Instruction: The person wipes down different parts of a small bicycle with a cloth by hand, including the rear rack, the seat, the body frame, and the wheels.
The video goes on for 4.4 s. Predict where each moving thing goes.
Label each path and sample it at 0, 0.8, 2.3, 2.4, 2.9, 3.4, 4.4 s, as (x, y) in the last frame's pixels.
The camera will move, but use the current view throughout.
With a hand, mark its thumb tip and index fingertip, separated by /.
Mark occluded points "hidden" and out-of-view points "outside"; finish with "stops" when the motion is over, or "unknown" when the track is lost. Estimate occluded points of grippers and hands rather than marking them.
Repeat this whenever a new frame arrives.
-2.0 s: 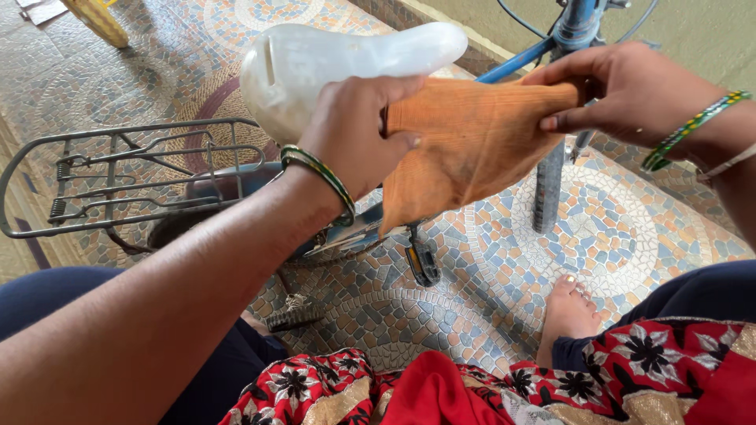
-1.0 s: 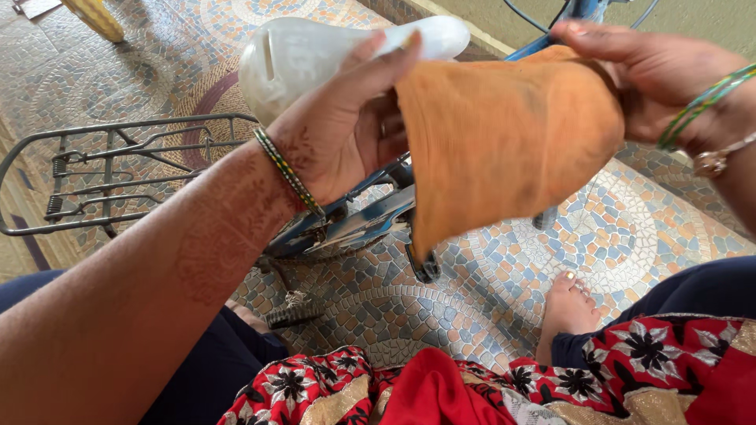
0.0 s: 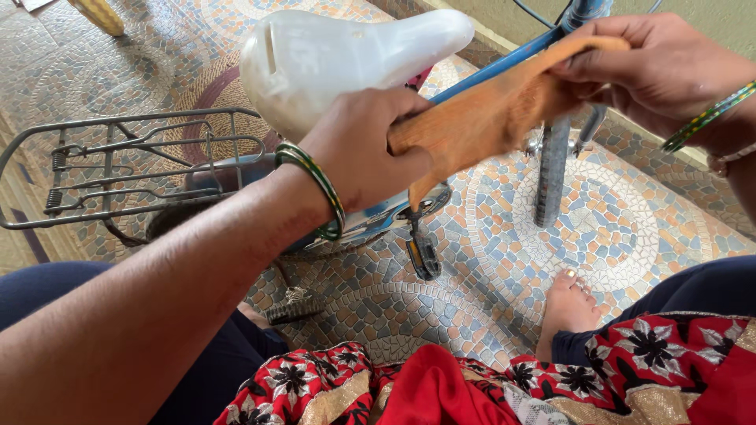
orange cloth: (496, 112) (507, 93) (440, 115) (442, 116) (509, 70) (461, 102) (493, 101)
small blue bicycle with white seat: (378, 213) (378, 213) (366, 169) stops
left hand: (419, 152)/(423, 112) (388, 66)/(393, 42) (362, 74)/(349, 15) stops
right hand: (565, 65)/(551, 60) (539, 35)/(542, 24) (473, 140)/(437, 117) (478, 133)/(437, 120) (520, 124)/(506, 76) (478, 140)/(464, 93) (518, 59)/(515, 50)

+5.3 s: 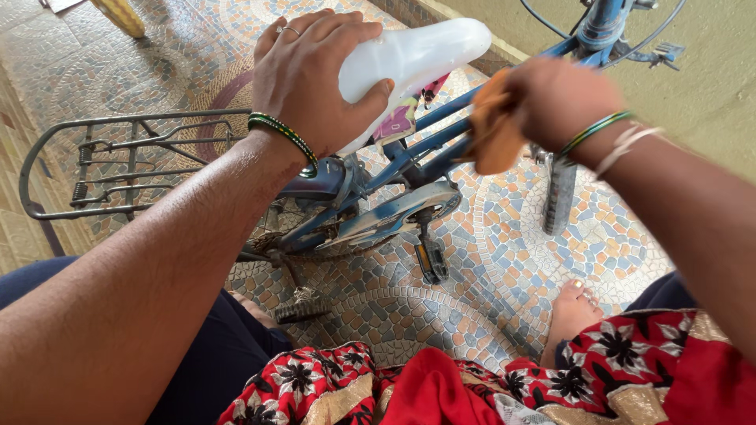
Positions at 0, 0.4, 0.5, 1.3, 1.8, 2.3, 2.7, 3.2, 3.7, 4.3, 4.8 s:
orange cloth: (496, 124) (486, 118) (463, 130) (472, 131) (486, 123) (506, 115) (526, 102) (501, 114) (489, 122) (489, 121) (477, 125)
right hand: (518, 108)/(513, 97) (494, 141)/(494, 115) (469, 146)/(461, 124) (497, 123)/(481, 114) (507, 110)/(499, 106) (525, 100)/(523, 95) (549, 80)/(549, 73) (527, 98)/(527, 96) (512, 110)/(514, 103) (510, 110)/(519, 106) (498, 116)/(495, 105)

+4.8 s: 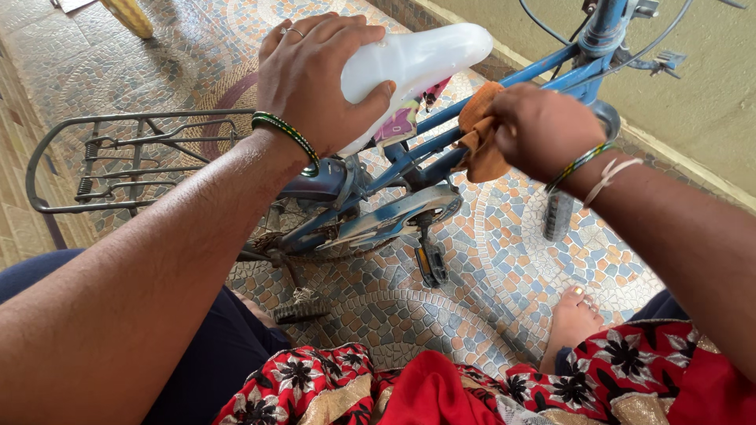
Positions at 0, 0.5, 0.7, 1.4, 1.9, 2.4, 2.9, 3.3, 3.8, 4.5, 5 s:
orange cloth: (481, 132) (487, 129) (504, 122) (534, 113) (519, 118) (510, 124) (471, 141) (523, 118) (499, 115) (529, 114) (470, 141)
right hand: (502, 124)/(499, 113) (506, 123)/(506, 111) (527, 109)/(536, 102) (554, 84)/(565, 83) (538, 94)/(552, 94) (537, 97)/(544, 89) (494, 128)/(493, 118) (542, 81)/(560, 79) (528, 81)/(542, 77) (544, 88)/(557, 75) (494, 137)/(488, 120)

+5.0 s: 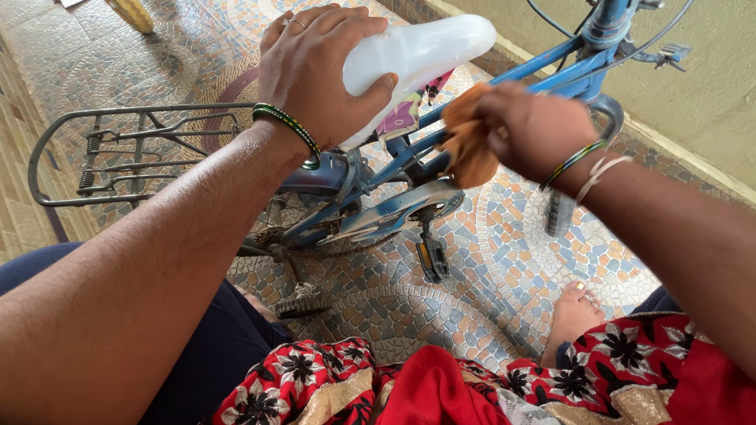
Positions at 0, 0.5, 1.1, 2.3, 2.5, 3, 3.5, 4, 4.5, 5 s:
orange cloth: (471, 136) (467, 136) (503, 121) (538, 106) (512, 105) (474, 131) (497, 115) (479, 113) (437, 121) (501, 90)
right hand: (495, 132)/(489, 115) (483, 138)/(478, 118) (517, 110)/(524, 99) (559, 85)/(560, 66) (524, 109)/(537, 81) (495, 124)/(490, 109) (508, 121)/(513, 89) (492, 89)/(492, 76) (445, 161)/(427, 108) (516, 109)/(509, 52)

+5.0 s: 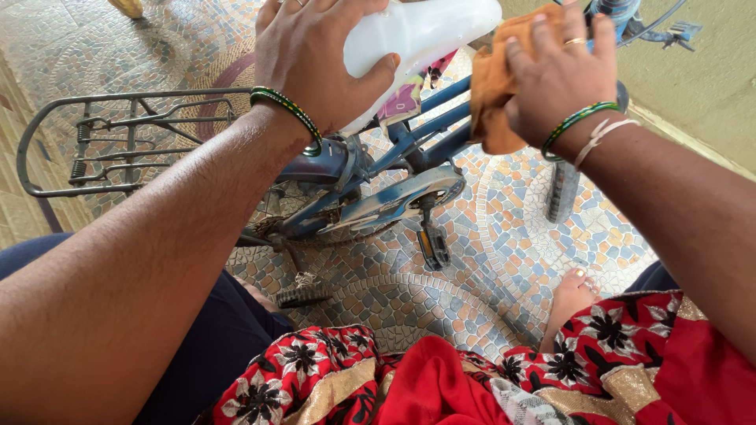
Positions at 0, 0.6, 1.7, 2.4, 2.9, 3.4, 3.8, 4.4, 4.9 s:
orange cloth: (502, 77) (452, 107) (537, 70) (533, 76) (526, 143) (688, 143) (622, 168) (597, 150) (571, 163)
small blue bicycle with white seat: (384, 161) (384, 159) (380, 158) (383, 157) (383, 164) (375, 166) (352, 177) (359, 179) (359, 178)
left hand: (382, 59)/(375, 12) (382, 59)/(376, 7) (378, 55)/(370, 3) (381, 59)/(370, 7) (369, 106)/(364, 5) (335, 118)/(345, 12) (299, 129)/(308, 28) (390, 102)/(362, 49) (388, 96)/(365, 15)
right hand: (517, 96)/(511, 37) (468, 134)/(438, 104) (568, 71)/(542, 56) (557, 75)/(536, 65) (575, 119)/(557, 104) (741, 117)/(739, 119) (663, 120)/(667, 128) (597, 159)/(590, 135) (563, 158)/(595, 133)

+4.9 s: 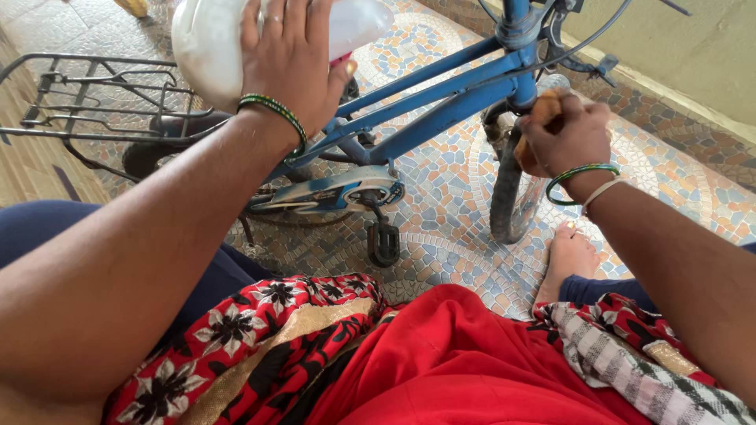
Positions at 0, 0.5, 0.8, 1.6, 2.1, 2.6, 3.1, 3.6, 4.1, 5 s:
orange cloth: (539, 128) (538, 117) (553, 125) (554, 105) (548, 108) (544, 107) (521, 123) stops
small blue bicycle with white seat: (334, 144) (318, 138) (370, 139) (378, 141) (378, 141) (377, 140) stops
left hand: (354, 61)/outside (395, 162)/(394, 91) (382, 122)/(388, 96) (381, 119)/(386, 95) (375, 118)/(384, 96) (377, 120)/(383, 99) (376, 119)/(381, 99) stops
right hand: (530, 122)/(560, 98) (535, 118)/(555, 87) (563, 107)/(588, 101) (562, 99)/(562, 94) (553, 96)/(553, 88) (552, 103)/(556, 88) (548, 82)/(540, 86) (545, 79)/(539, 80) stops

